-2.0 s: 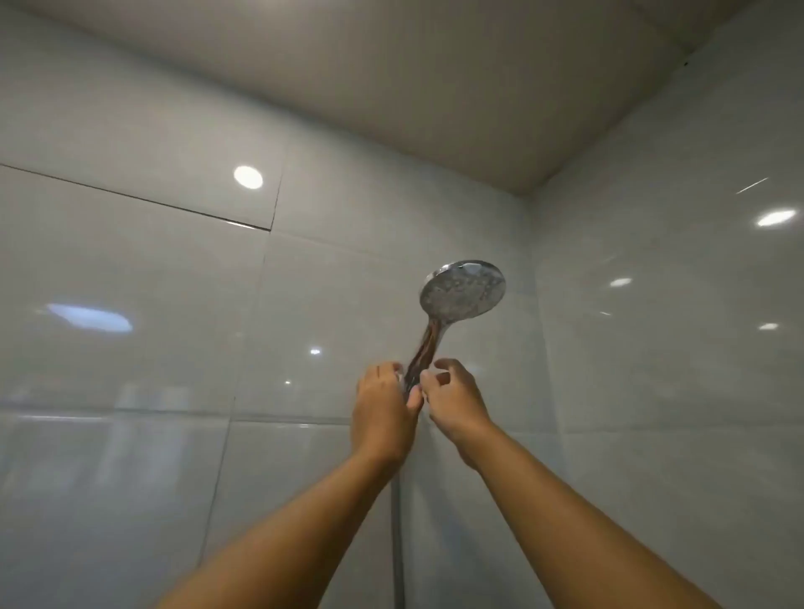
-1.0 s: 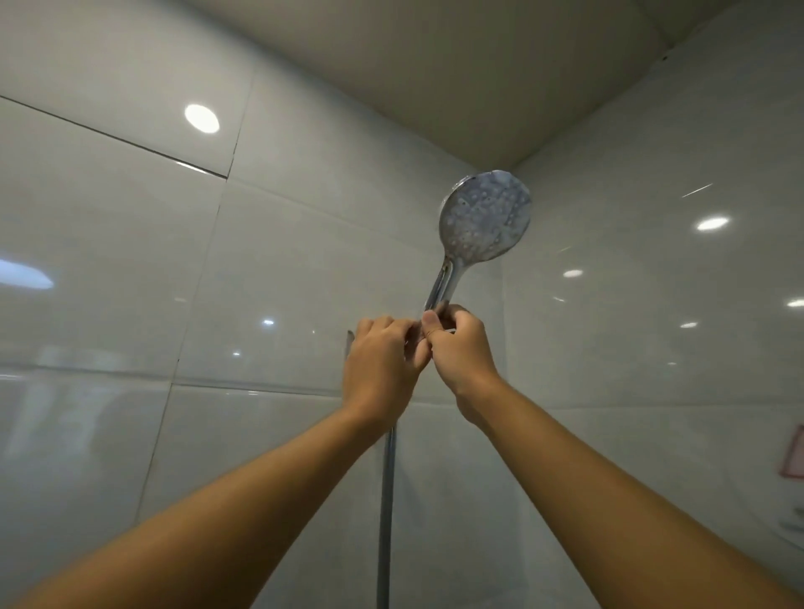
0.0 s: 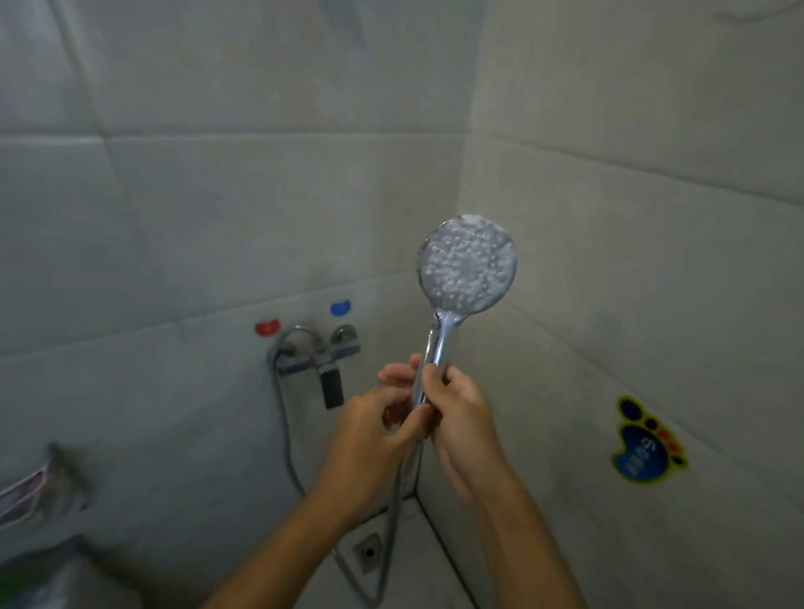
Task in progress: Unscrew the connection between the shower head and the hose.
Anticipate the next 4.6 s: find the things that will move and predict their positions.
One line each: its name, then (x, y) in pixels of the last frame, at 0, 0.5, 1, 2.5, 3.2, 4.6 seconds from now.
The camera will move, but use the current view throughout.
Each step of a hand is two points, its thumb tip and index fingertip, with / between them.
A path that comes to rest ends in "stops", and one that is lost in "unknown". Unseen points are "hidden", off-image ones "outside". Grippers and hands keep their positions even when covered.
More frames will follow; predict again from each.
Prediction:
chrome shower head: (450, 315) (492, 454) (473, 496) (459, 490) (451, 495) (457, 499)
metal shower hose: (299, 487) (285, 529) (266, 523) (239, 515) (245, 508) (237, 520)
left hand: (433, 407)/(431, 415) (431, 601)/(417, 567) outside (364, 604)/outside (345, 608)/outside outside
right hand: (427, 365)/(409, 361) (454, 483)/(440, 477) (442, 514)/(419, 520) (431, 503)/(408, 506) (425, 504)/(401, 510) (426, 511)/(404, 516)

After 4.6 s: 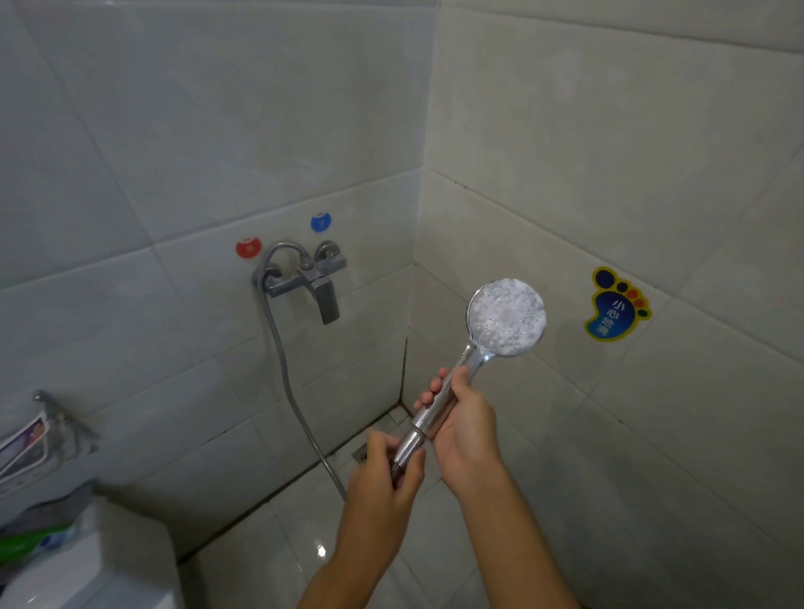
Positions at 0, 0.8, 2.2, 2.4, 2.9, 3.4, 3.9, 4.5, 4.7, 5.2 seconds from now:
chrome shower head: (481, 352) (481, 358) (479, 361) (479, 361) (485, 364) (473, 406) (432, 496) (411, 545) (402, 549) (395, 561)
metal shower hose: (289, 396) (290, 393) (286, 398) (284, 401) (287, 399) (293, 393) (310, 418) (331, 493) (334, 501) (338, 502)
left hand: (421, 455)/(413, 460) (423, 455)/(409, 450) (417, 460)/(410, 466) (413, 457)/(414, 465) (404, 463)/(413, 481) (381, 489)/(390, 489) (370, 510)/(373, 506) (372, 569)/(368, 564) stops
right hand: (455, 366)/(436, 372) (455, 371)/(435, 379) (455, 375)/(434, 381) (455, 375)/(434, 382) (460, 374)/(440, 380) (454, 420)/(440, 430) (424, 514)/(414, 523) (409, 562)/(403, 572) (401, 564)/(396, 573) (394, 577)/(389, 588)

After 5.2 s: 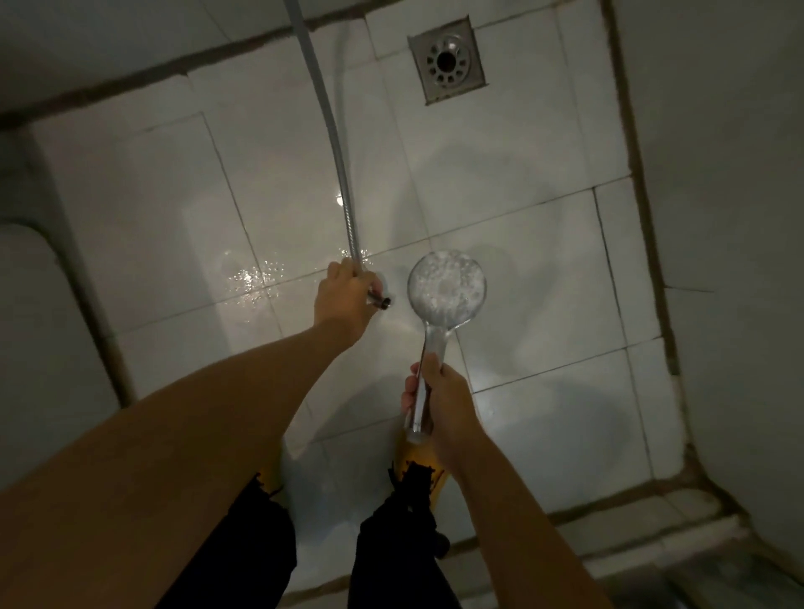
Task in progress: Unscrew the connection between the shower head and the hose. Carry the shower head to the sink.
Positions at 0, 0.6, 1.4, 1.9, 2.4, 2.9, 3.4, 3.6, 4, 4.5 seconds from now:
chrome shower head: (440, 328) (459, 323) hidden hidden hidden hidden hidden hidden hidden hidden
metal shower hose: (330, 132) (288, 77) hidden hidden hidden hidden hidden hidden hidden hidden
right hand: (425, 356)/(407, 374) (448, 356)/(426, 376) unknown

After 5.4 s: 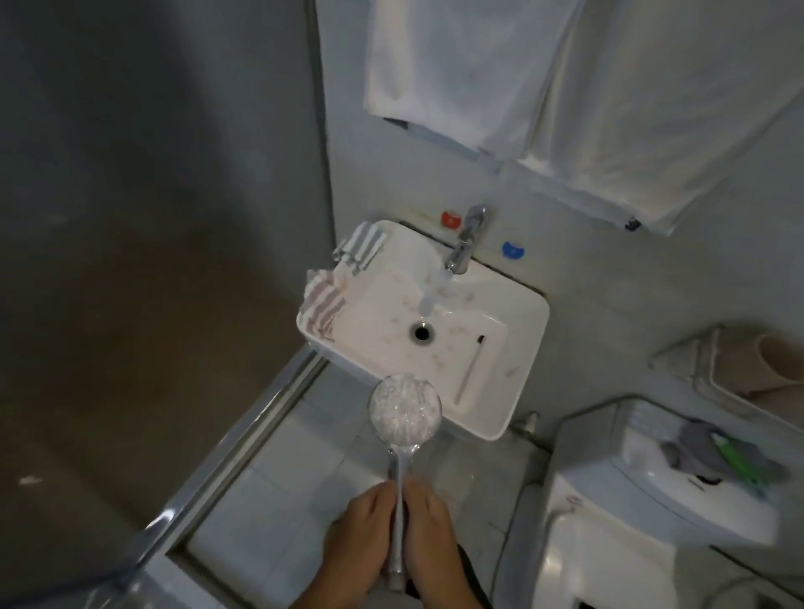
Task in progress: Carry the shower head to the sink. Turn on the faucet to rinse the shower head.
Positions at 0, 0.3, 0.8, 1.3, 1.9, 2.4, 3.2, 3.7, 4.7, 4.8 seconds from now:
chrome shower head: (403, 448) (396, 401) (410, 323) (427, 308) (422, 297) (422, 289) stops
toothbrush with black bristles: (469, 369) (469, 369) (469, 369) (469, 369) (469, 369) (469, 369) (469, 369) (473, 365) (486, 341) (489, 327)
left hand: (400, 478)/(410, 497) (398, 429)/(411, 450) (404, 340)/(417, 361) (425, 314)/(427, 339) (418, 297)/(414, 320) (421, 284)/(413, 310) (423, 287)/(414, 309) (419, 291)/(411, 315) (421, 294)/(409, 313) (417, 305)/(403, 309)
right hand: (395, 480)/(384, 504) (395, 423)/(381, 441) (500, 330)/(481, 337) (490, 247)/(479, 259) (477, 218)/(464, 223) (476, 216)/(467, 219) (489, 212)/(464, 225) (468, 375)/(466, 384) (486, 347)/(477, 349) (492, 334)/(480, 331)

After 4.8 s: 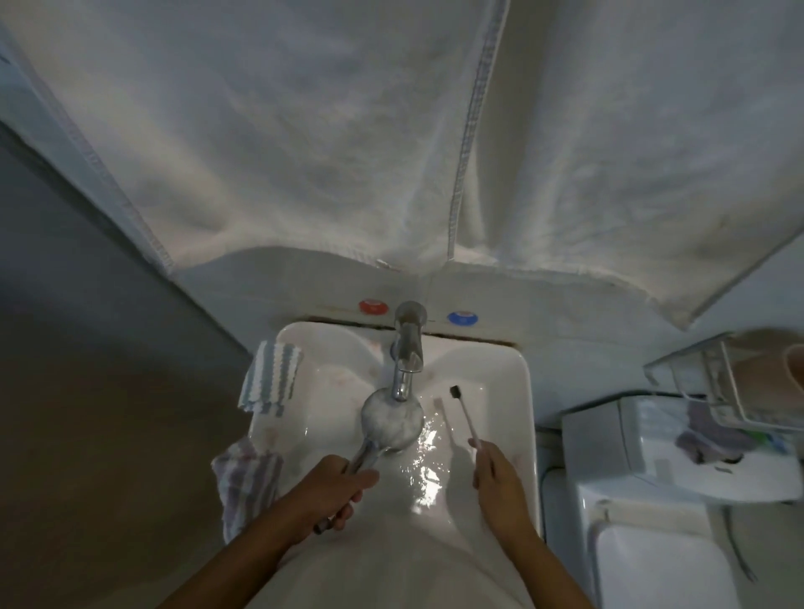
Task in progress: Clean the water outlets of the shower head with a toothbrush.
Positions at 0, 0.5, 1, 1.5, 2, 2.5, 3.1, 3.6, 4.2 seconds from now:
chrome shower head: (374, 446) (390, 448) (389, 446) (387, 446) (389, 440) (390, 434) (392, 430) (392, 424) (394, 415)
toothbrush with black bristles: (472, 431) (443, 434) (439, 429) (425, 442) (433, 435) (432, 438) (423, 442) (423, 440) (421, 447)
left hand: (378, 474)/(362, 489) (379, 473)/(367, 489) (375, 470)/(358, 477) (372, 470)/(355, 476) (377, 466)/(360, 473) (378, 459)/(360, 465) (381, 454)/(364, 459) (382, 447)/(366, 456) (383, 439)/(367, 449)
right hand: (482, 452)/(466, 452) (451, 453)/(439, 424) (443, 443)/(429, 411) (432, 454)/(417, 423) (439, 451)/(426, 419) (438, 454)/(422, 419) (434, 463)/(415, 428) (435, 464)/(418, 427) (433, 468)/(415, 433)

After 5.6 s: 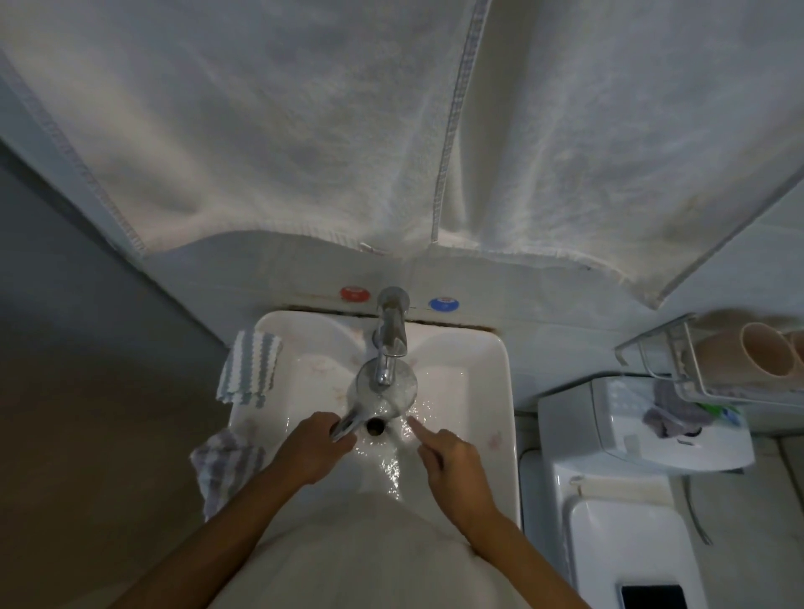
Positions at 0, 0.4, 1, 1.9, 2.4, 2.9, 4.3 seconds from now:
chrome shower head: (363, 411) (363, 421) (364, 434) (359, 433) (355, 428) (351, 424) (352, 411)
left hand: (354, 434)/(338, 444) (354, 448)/(334, 456) (352, 461)/(331, 468) (348, 460)/(327, 467) (344, 456)/(326, 464) (341, 453)/(321, 462) (346, 439)/(329, 451)

